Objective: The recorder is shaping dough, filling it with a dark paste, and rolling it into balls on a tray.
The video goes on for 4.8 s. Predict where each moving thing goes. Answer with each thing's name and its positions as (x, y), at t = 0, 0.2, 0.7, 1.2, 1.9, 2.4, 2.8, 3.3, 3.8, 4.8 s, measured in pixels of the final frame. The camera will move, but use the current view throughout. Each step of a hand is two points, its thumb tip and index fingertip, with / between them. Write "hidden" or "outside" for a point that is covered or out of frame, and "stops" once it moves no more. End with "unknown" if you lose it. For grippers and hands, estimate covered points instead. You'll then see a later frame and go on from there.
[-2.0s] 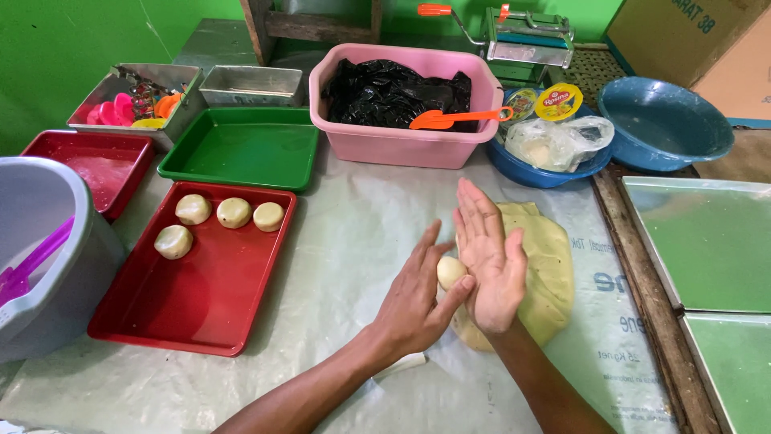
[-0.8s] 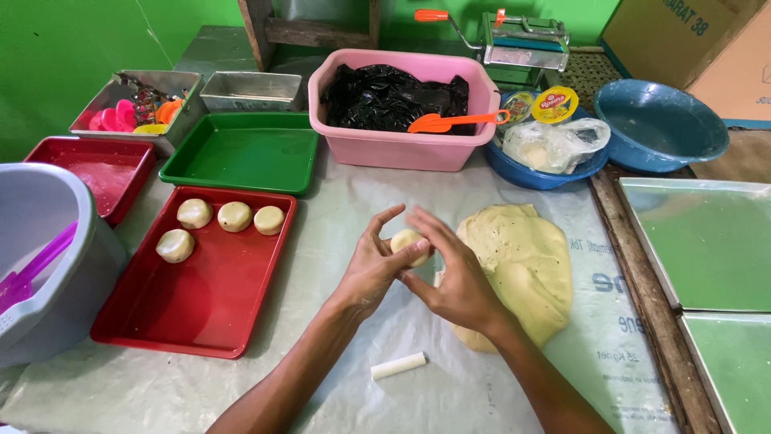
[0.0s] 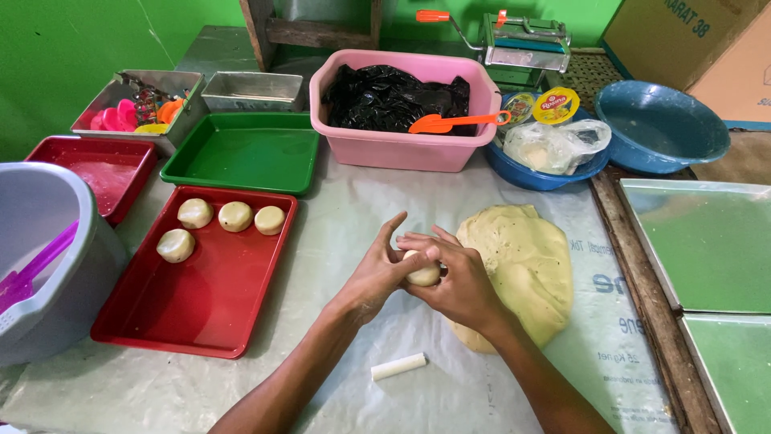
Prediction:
round pale dough ball: (422, 269) (422, 265) (422, 254) (420, 261) (425, 269) (427, 257) (421, 266) (419, 269) (423, 253) (421, 264)
left hand: (432, 252)/(402, 217) (428, 247)/(403, 216) (438, 263)/(413, 215) (430, 252)/(409, 210) (438, 277)/(411, 210) (437, 269)/(408, 204) (429, 258)/(409, 211) (429, 253)/(410, 215) (434, 261)/(405, 205) (425, 252)/(408, 209)
right hand: (399, 277)/(399, 258) (400, 276)/(402, 245) (409, 273)/(414, 238) (399, 280)/(400, 238) (403, 287)/(394, 245) (407, 282)/(404, 233) (401, 293)/(396, 243) (398, 295)/(393, 243) (411, 279)/(403, 229) (401, 280)/(392, 238)

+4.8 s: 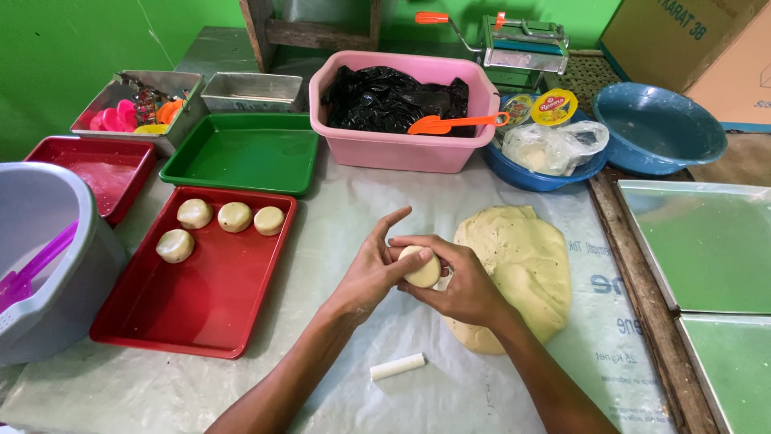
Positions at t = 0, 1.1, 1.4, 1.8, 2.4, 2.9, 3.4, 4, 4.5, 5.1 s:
round pale dough ball: (419, 266) (425, 262) (425, 264) (422, 260) (431, 267) (426, 270) (434, 268) stops
left hand: (424, 255)/(407, 212) (437, 272)/(409, 210) (437, 278)/(410, 212) (431, 273)/(413, 208) (439, 275)/(414, 217) (436, 268)/(408, 217) (444, 284)/(409, 225) (438, 271)/(411, 224) (445, 289)/(414, 227) (433, 257)/(414, 216)
right hand: (399, 283)/(390, 241) (404, 284)/(401, 238) (405, 280)/(402, 239) (415, 286)/(403, 234) (405, 280)/(408, 253) (402, 285)/(401, 257) (410, 276)/(408, 257) (408, 277)/(413, 258) (412, 272)/(416, 253) (406, 274)/(414, 258)

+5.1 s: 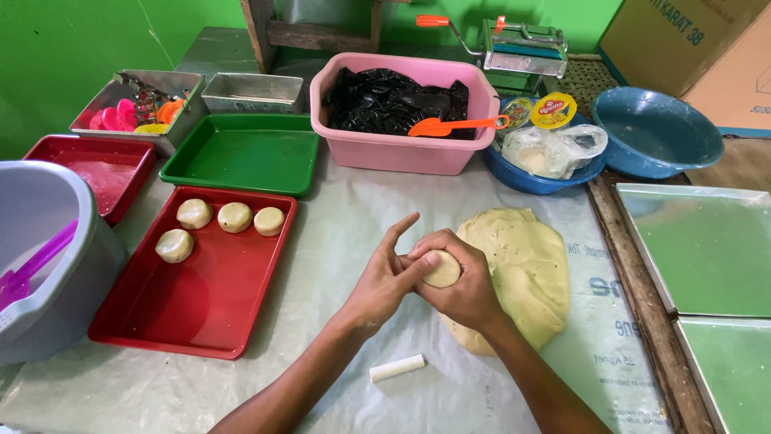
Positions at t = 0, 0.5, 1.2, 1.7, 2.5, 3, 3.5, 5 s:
round pale dough ball: (440, 269) (419, 267) (426, 256) (432, 264) (415, 259) (422, 261) (432, 267) (421, 250)
left hand: (433, 258)/(414, 217) (431, 260)/(399, 208) (439, 276)/(415, 218) (446, 284)/(418, 221) (433, 270)/(396, 215) (438, 271)/(406, 215) (443, 283)/(415, 217) (437, 265)/(402, 214)
right hand: (406, 275)/(414, 259) (402, 284)/(399, 245) (419, 269)/(417, 240) (414, 272)/(413, 248) (412, 284)/(403, 243) (415, 288)/(405, 242) (414, 280)/(413, 239) (423, 253)/(415, 233)

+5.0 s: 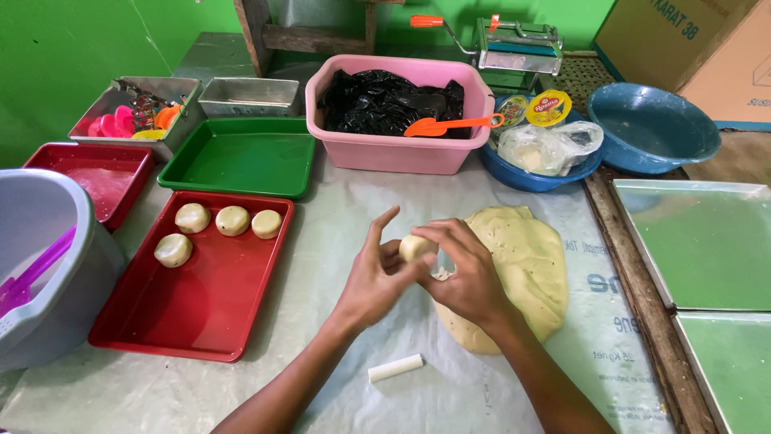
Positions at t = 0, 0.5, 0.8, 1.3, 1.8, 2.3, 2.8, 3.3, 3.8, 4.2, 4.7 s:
round pale dough ball: (417, 250) (414, 243) (415, 248) (416, 253) (423, 262) (422, 268) (421, 270) (390, 257) (457, 133) (351, 182) (360, 181)
left hand: (432, 264)/(397, 214) (428, 253)/(408, 224) (437, 268)/(424, 234) (432, 275)/(397, 209) (433, 276)/(406, 219) (433, 282)/(409, 216) (432, 291)/(408, 216) (437, 263)/(402, 198) (526, 250)/(501, 217) (560, 286)/(551, 287) (571, 283)/(558, 276)
right hand: (418, 253)/(411, 233) (415, 261)/(414, 230) (423, 251)/(419, 236) (413, 269)/(410, 235) (405, 277)/(404, 243) (401, 294)/(401, 246) (407, 289)/(406, 249) (428, 263)/(414, 238) (518, 169)/(516, 109) (367, 206)/(352, 173) (370, 203)/(357, 181)

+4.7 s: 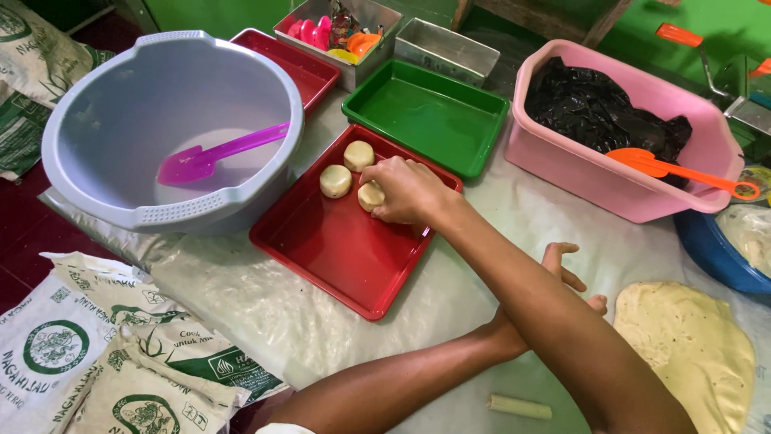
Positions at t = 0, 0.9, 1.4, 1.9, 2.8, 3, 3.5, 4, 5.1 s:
round pale dough ball: (372, 195) (239, 261) stops
small irregular piece of dough: hidden hidden hidden hidden hidden hidden hidden (516, 291) (567, 285)
left hand: (576, 303)/(563, 294) (550, 312)/(550, 275) (474, 296)/(470, 260) (440, 301)/(447, 265) (458, 290)/(458, 267) (481, 299)/(474, 286) (501, 345)/(481, 338) (506, 347)/(490, 339) (500, 346)/(482, 339)
right hand: (377, 212)/(364, 189) (465, 213)/(459, 188) (533, 266)/(529, 248) (457, 307)/(457, 294) (458, 300)/(483, 320) (476, 282)/(494, 318) (500, 261)/(504, 304) (531, 235)/(535, 285) (601, 228)/(584, 277)

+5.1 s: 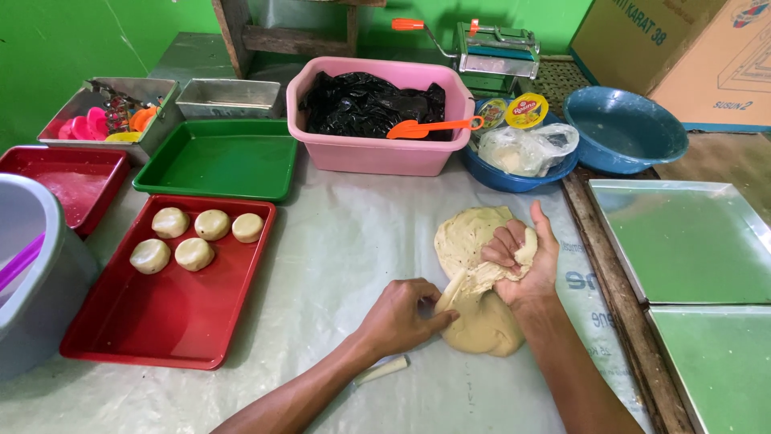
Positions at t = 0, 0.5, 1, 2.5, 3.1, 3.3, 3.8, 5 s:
small irregular piece of dough: (516, 257) (547, 253) (463, 224) (383, 262) (384, 263) (389, 263) (370, 269) hidden
left hand: (452, 318)/(437, 313) (445, 305)/(438, 276) (411, 250)/(430, 246) (411, 255)/(409, 255) (401, 245)/(414, 230) (413, 251)/(416, 232) (377, 230)/(393, 246) (361, 233)/(427, 240)
right hand: (543, 199)/(530, 248) (598, 205)/(567, 243) (505, 206)/(466, 202) (474, 277)/(462, 273) (448, 257)/(427, 222) (411, 278)/(401, 244) (419, 255)/(418, 234) (388, 267)/(391, 232)

